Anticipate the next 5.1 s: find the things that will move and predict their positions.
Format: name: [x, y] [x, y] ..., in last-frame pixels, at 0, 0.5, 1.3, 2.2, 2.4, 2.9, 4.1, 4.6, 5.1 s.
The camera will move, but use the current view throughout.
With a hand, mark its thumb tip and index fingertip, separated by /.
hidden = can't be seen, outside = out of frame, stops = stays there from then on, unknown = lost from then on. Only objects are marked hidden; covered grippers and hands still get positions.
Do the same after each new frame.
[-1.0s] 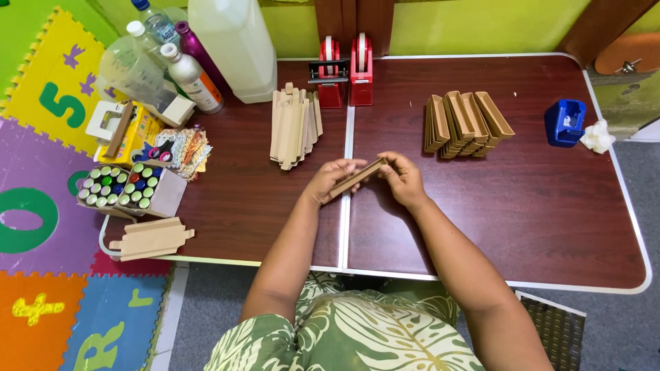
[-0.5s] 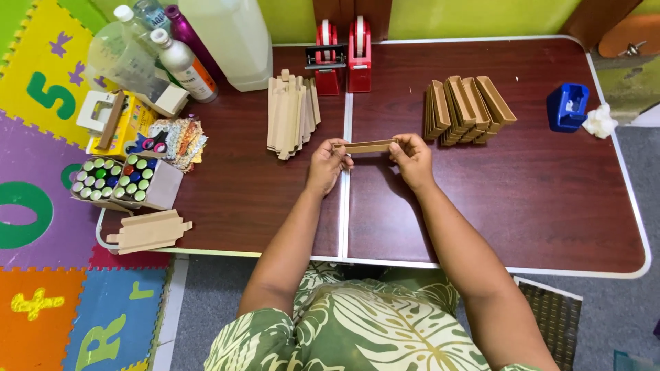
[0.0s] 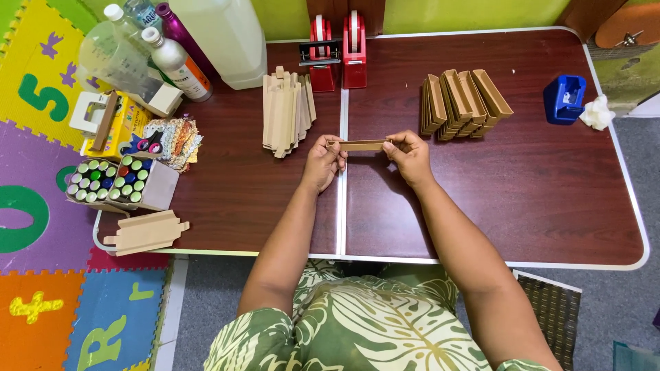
folded brown cardboard tray: [363, 145] [358, 146] [474, 78] [453, 91] stops
folded brown cardboard tray: [491, 93] [491, 93] [491, 93] [491, 93] [491, 93] [491, 93] [489, 92] [447, 91] [438, 93]
right hand: [385, 143]/[388, 136] [377, 148]/[379, 140] [479, 105]/[483, 104] [432, 107]/[440, 105] [434, 107]/[441, 106] [428, 109]/[440, 106] [496, 107]/[502, 104] [449, 109]/[449, 108] [436, 108]/[444, 106]

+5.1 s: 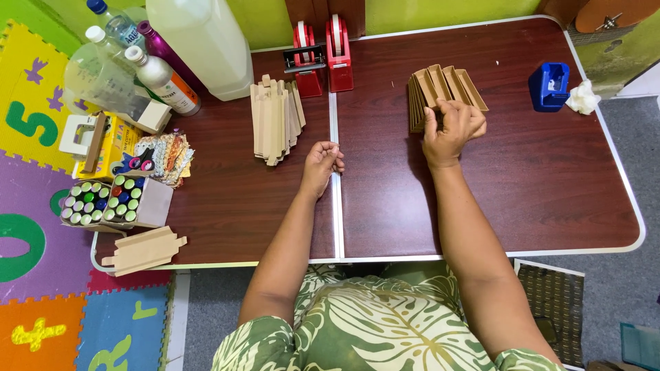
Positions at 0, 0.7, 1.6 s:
right hand: [426, 106]/[435, 103] [498, 104]/[511, 99] [476, 104]/[480, 92]

